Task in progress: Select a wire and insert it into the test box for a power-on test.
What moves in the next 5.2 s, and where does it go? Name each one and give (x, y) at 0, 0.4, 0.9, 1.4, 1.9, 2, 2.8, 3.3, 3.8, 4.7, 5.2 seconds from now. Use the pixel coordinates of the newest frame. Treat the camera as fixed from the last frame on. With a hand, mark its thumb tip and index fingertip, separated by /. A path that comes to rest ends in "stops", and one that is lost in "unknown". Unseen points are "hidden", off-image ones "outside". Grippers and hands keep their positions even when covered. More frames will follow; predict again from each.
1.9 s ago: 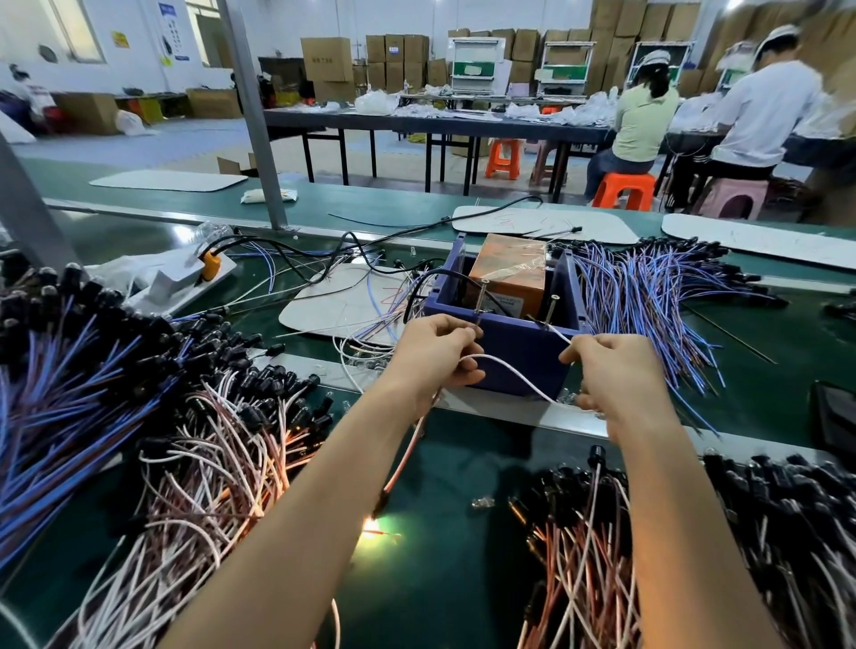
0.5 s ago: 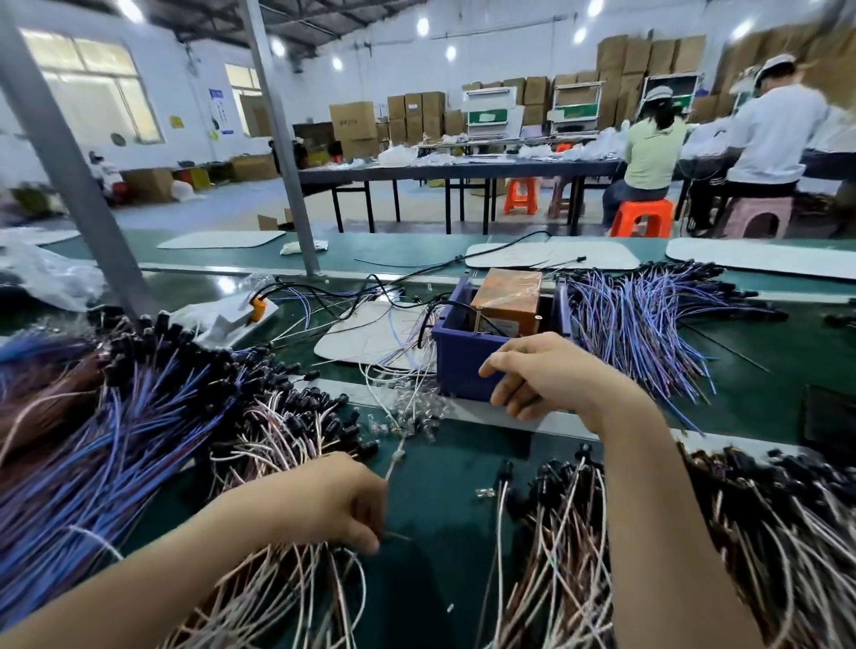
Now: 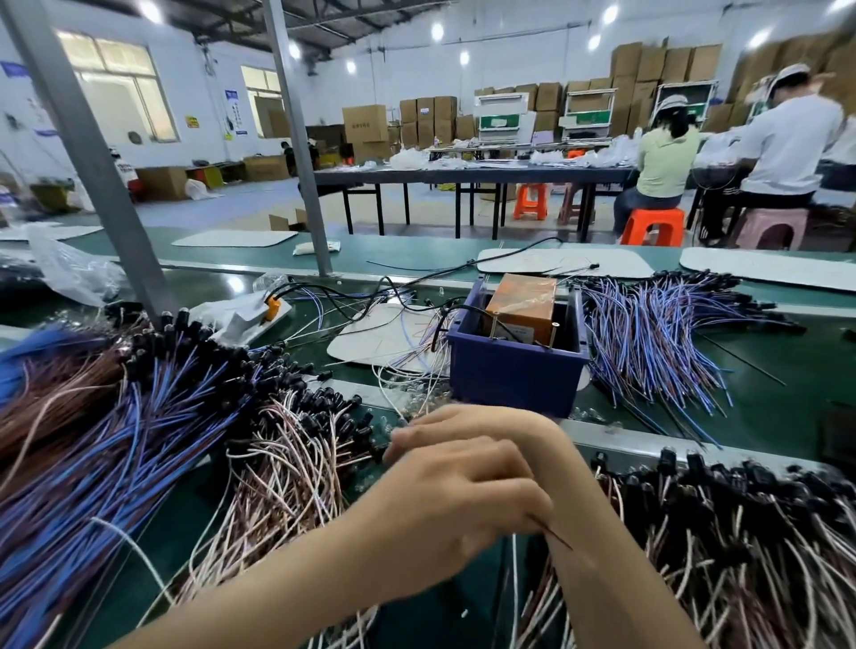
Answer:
white and brown wire with bulb socket: (548, 533) (428, 432) (493, 359) (526, 361) (542, 384) (542, 389) (546, 398) (547, 399) (545, 393) (503, 514) hidden

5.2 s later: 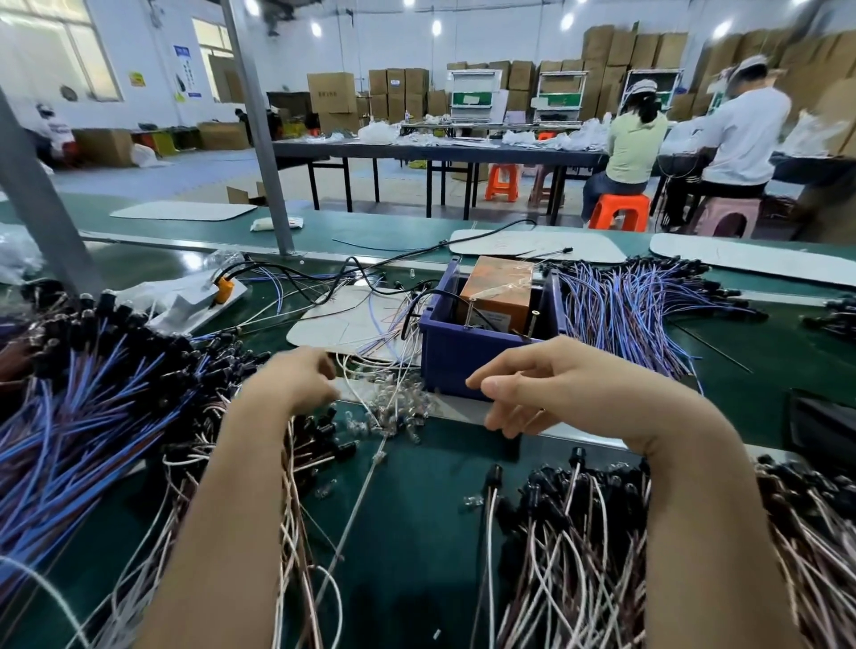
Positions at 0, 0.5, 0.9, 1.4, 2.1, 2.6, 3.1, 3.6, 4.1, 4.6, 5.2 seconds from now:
white and brown wire with bulb socket: hidden (329, 403) (349, 366) (482, 350) (469, 354) (512, 424) (529, 443) stops
left hand: (335, 396)/(336, 382) (319, 394)/(326, 395) (350, 368)/(356, 365) (438, 399)/(478, 400) (334, 279)/(363, 269) (374, 313)/(403, 316) (435, 347)/(445, 357) (446, 356)/(462, 328) (448, 357)/(464, 317) (451, 358)/(467, 323) (441, 365)/(461, 325)
right hand: (480, 383)/(465, 393) (458, 379)/(448, 393) (432, 380)/(425, 404) (505, 291)/(478, 268) (492, 333)/(463, 348) (548, 344)/(529, 375) (558, 350)/(537, 378) (574, 361)/(557, 356) (573, 364)/(556, 358) (568, 365)/(550, 360) (569, 366)/(551, 363)

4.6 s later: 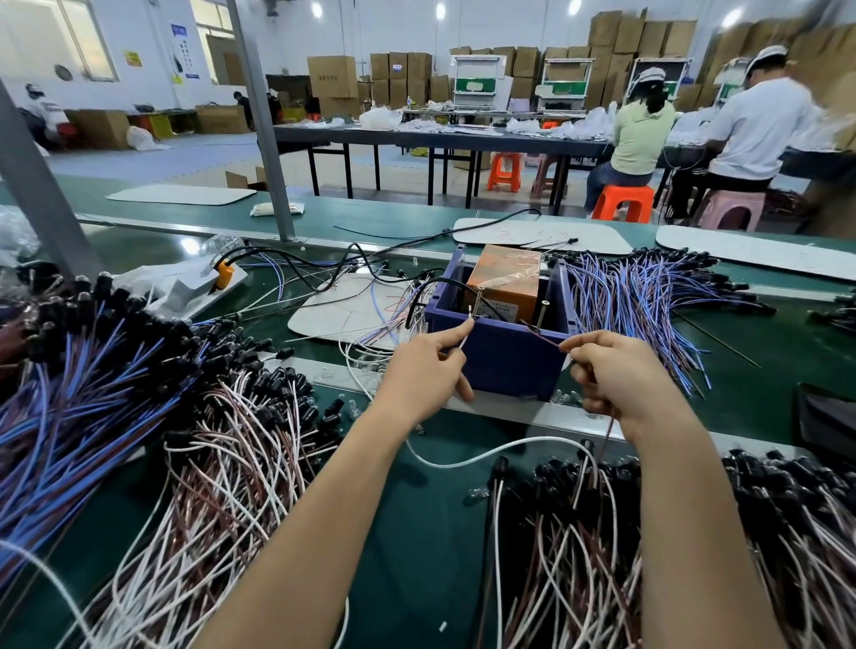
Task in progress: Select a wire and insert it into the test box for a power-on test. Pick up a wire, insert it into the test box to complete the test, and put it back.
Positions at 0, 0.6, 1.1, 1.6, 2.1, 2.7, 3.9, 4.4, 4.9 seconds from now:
white and brown wire with bulb socket: (538, 439) (538, 440) (538, 436) (537, 434) (536, 432) (535, 435) outside stops
left hand: (457, 348)/(473, 313) (447, 355)/(468, 314) (442, 363)/(466, 321) (442, 364)/(466, 323) (441, 364)/(467, 323) (442, 364)/(466, 322) (375, 640)/(415, 647) (313, 490)/(335, 488) (304, 396)/(308, 390)
right hand: (577, 356)/(559, 351) (577, 358)/(559, 354) (579, 358)/(561, 354) (583, 356)/(566, 351) (569, 354)/(553, 355) (568, 359)/(547, 362) (590, 326)/(515, 358) (473, 363)/(458, 384) (448, 380)/(446, 404)

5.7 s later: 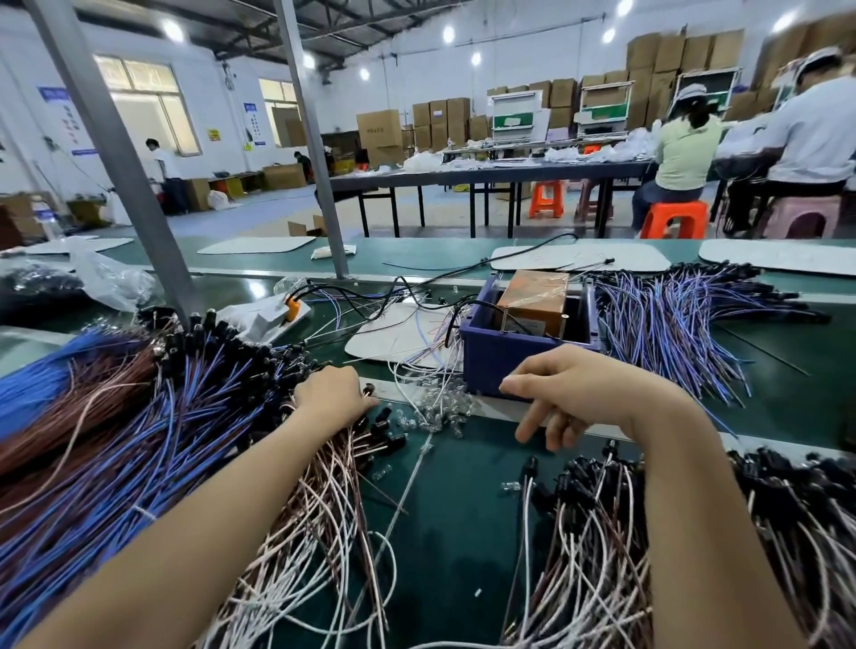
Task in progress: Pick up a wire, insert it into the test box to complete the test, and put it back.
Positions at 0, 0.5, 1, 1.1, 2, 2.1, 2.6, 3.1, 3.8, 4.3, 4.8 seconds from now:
white and brown wire with bulb socket: (364, 395) (458, 354) (555, 341) (553, 335) (533, 396) (533, 401) (533, 406) (530, 408) (528, 414) (523, 411) (516, 409)
left hand: (375, 393)/(349, 394) (490, 287)/(492, 288) (521, 335)/(544, 349) (518, 314)/(533, 328) (553, 370)/(565, 385) (553, 380)/(563, 397) (543, 407)/(550, 420) (529, 372)/(546, 382) (515, 342)/(532, 359) (500, 339)/(514, 356) (501, 336)/(514, 354)
right hand: (501, 376)/(499, 393) (510, 302)/(479, 347) (538, 318)/(539, 296) (537, 323)/(539, 296) (571, 279)/(556, 283) (585, 270)/(564, 279) (596, 270)/(575, 268) (602, 277)/(574, 285) (609, 360)/(590, 364) (609, 356)/(590, 361) (591, 364)/(571, 371)

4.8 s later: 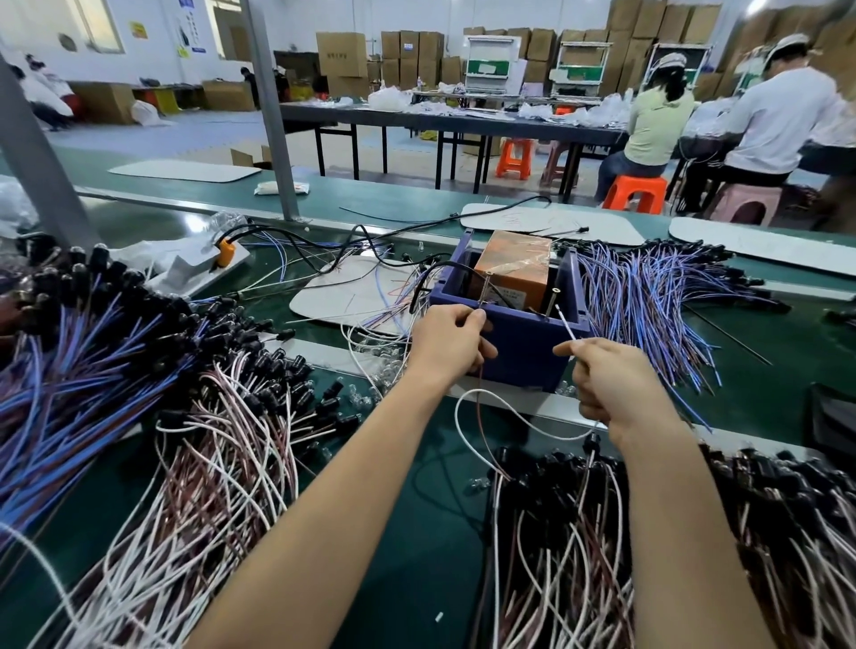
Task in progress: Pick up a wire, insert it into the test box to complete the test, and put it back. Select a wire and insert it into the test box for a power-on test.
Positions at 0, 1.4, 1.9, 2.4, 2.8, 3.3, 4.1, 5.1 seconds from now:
white and brown wire with bulb socket: (488, 393) (485, 397) (535, 493) outside outside outside outside hidden
white and brown wire with bulb socket: hidden hidden hidden hidden hidden hidden (302, 376) (517, 376)
left hand: (477, 308)/(490, 330) (477, 312)/(489, 331) (488, 301)/(520, 371) (509, 551)/(498, 531) (298, 385)/(296, 355) (299, 374)/(311, 337) (302, 386)/(296, 373) (448, 432)/(562, 417)
right hand: (576, 347)/(554, 354) (546, 365)/(525, 373) (563, 294)/(540, 316) (502, 340)/(459, 363) (457, 355)/(428, 379) (429, 373)/(412, 390) (400, 390)/(386, 406) (582, 276)/(574, 266)

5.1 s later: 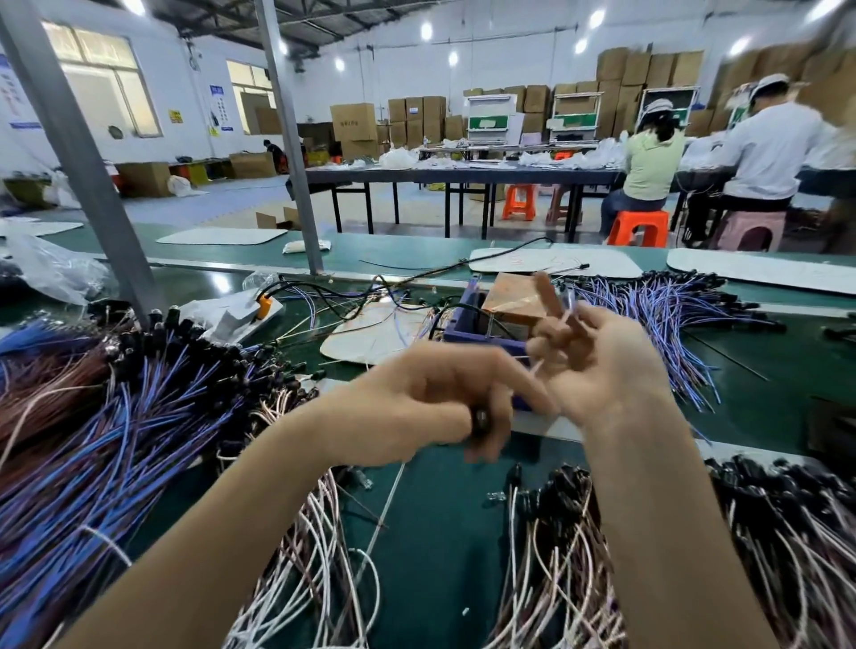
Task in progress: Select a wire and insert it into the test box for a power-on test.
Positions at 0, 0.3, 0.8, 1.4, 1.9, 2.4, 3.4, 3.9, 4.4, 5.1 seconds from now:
white and brown wire with bulb socket: (515, 388) (571, 386) (561, 377) (532, 372) (520, 377) (504, 382) (489, 388) (487, 406) (487, 416) (483, 417)
left hand: (462, 428)/(544, 412) (552, 425)/(566, 432) (564, 331)/(575, 330) (540, 365)/(541, 375) (507, 373)/(509, 390) (482, 347)/(501, 363) (490, 335)/(502, 350) (490, 336)/(502, 351) (491, 340)/(505, 358) (493, 344)/(506, 362)
right hand: (565, 308)/(557, 300) (612, 296)/(659, 266) (571, 286)/(649, 229) (671, 302)/(768, 268) (669, 333)/(661, 310) (623, 329)/(614, 323) (587, 363)/(570, 340) (561, 364)/(553, 354) (561, 358)/(559, 359) (554, 360)/(549, 366)

